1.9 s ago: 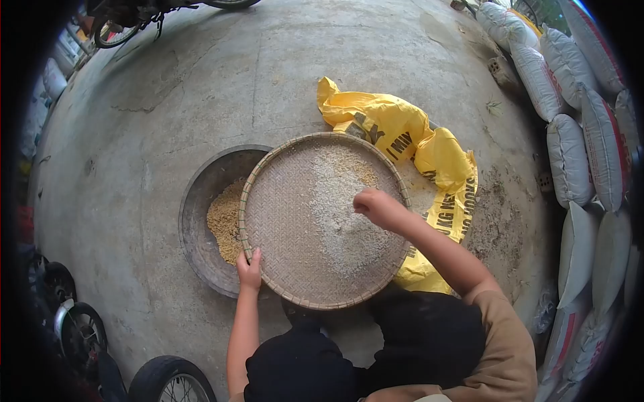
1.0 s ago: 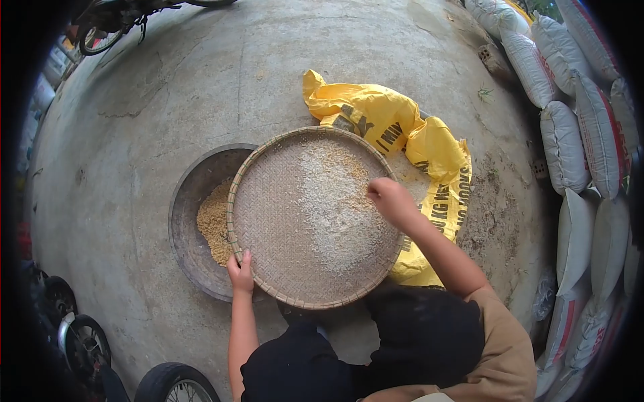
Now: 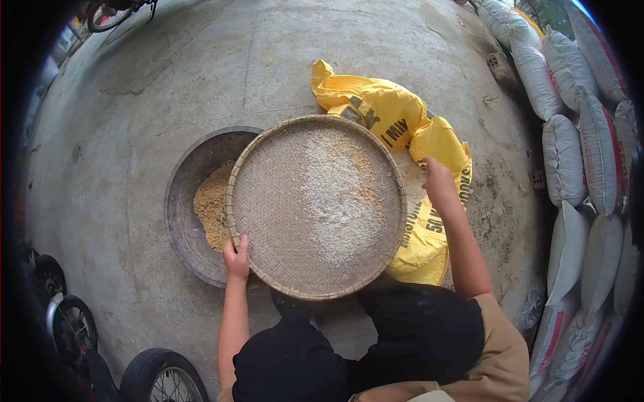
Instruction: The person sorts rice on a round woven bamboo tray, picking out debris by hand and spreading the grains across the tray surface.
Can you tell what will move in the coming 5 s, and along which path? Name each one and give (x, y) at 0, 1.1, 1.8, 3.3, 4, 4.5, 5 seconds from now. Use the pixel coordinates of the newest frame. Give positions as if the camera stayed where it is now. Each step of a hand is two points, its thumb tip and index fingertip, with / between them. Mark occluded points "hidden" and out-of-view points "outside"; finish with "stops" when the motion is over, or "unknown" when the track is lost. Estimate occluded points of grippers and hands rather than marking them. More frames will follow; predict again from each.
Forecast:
right hand: (425, 171)/(422, 163) (393, 170)/(396, 160) (405, 177)/(405, 174) (327, 195)/(332, 184) (414, 159)/(414, 155) (323, 203)/(328, 195) (381, 171)/(383, 167)

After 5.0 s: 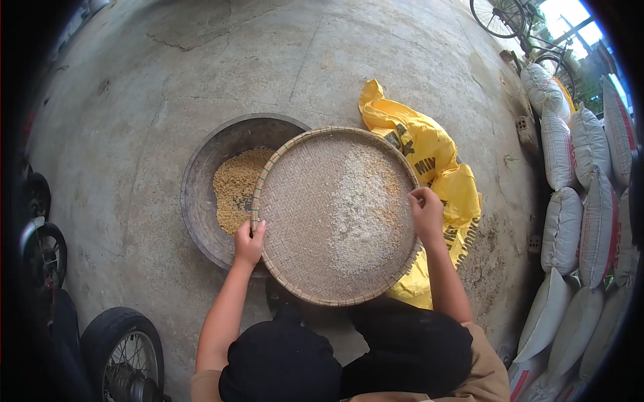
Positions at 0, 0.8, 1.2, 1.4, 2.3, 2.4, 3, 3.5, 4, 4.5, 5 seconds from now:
right hand: (411, 199)/(414, 196) (338, 234)/(341, 227) (410, 209)/(410, 204) (438, 201)/(443, 192) (431, 206)/(432, 201) (441, 208)/(442, 200) (364, 230)/(368, 228) (415, 206)/(420, 201) (359, 241)/(367, 235) (440, 199)/(442, 195) (371, 243)/(373, 239)

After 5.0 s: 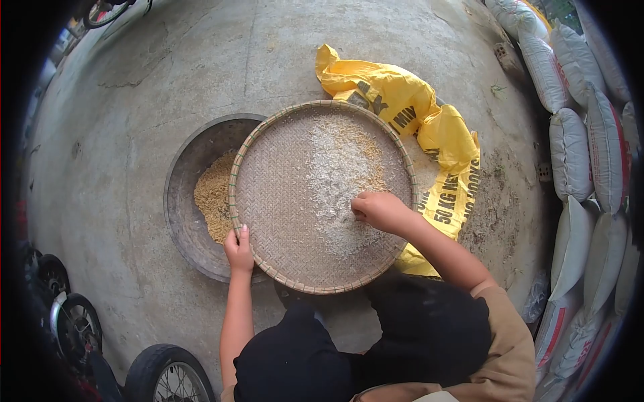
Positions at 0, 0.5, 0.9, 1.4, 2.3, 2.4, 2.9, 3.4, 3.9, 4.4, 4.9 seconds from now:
right hand: (361, 218)/(362, 213) (412, 161)/(412, 150) (360, 221)/(363, 216) (417, 165)/(416, 160) (355, 219)/(356, 213) (357, 221)/(359, 214) (376, 200)/(377, 198) (359, 216)/(368, 207) (387, 191)/(388, 190) (374, 191)/(374, 182) (334, 183)/(325, 166)

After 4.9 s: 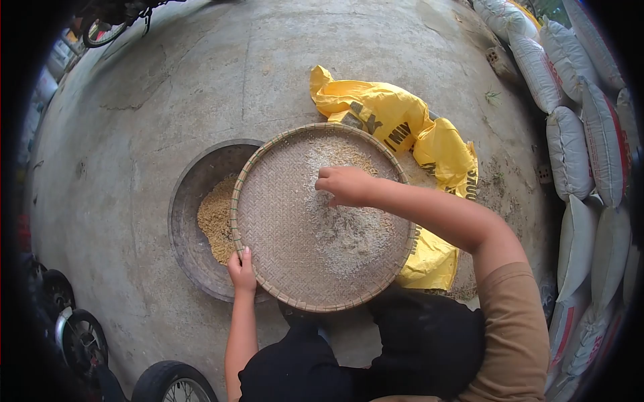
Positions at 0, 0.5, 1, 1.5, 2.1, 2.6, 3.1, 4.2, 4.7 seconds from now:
right hand: (331, 204)/(321, 189) (323, 193)/(323, 192) (410, 153)/(409, 151) (343, 199)/(346, 187) (339, 195)/(343, 192) (391, 163)/(401, 156) (358, 185)/(358, 180) (292, 177)/(283, 175) (357, 162)/(358, 153)

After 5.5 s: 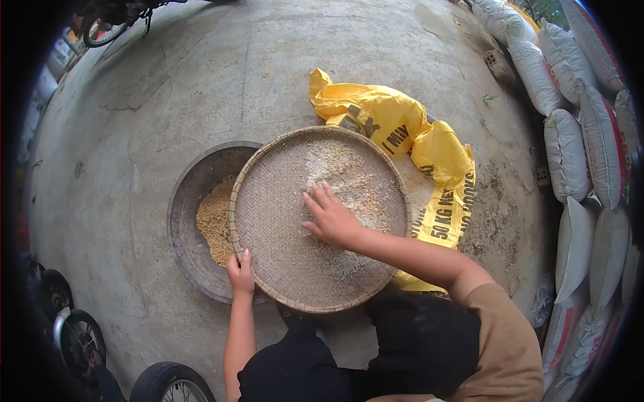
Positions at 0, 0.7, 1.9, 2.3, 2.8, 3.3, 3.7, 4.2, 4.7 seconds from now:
left hand: (245, 251)/(249, 253) (245, 249)/(246, 252) (247, 258)/(242, 257) (236, 255)/(233, 254) (242, 236)/(236, 228) (234, 229)/(227, 227) (222, 249)/(213, 239) (238, 244)/(234, 242) (200, 251)/(195, 247)
right hand: (304, 223)/(306, 194) (381, 179)/(388, 157) (394, 180)/(396, 170) (394, 181)/(396, 171) (393, 181)/(395, 171) (392, 182)/(393, 172) stops

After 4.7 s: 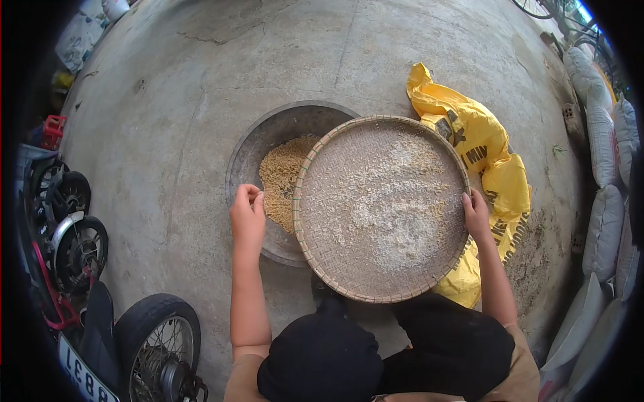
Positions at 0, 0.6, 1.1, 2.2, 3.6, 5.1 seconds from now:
left hand: (266, 198)/(260, 192) (329, 202)/(326, 198) (325, 198)/(320, 194) (324, 199)/(321, 196) (291, 174)/(285, 167) (326, 213)/(323, 205)

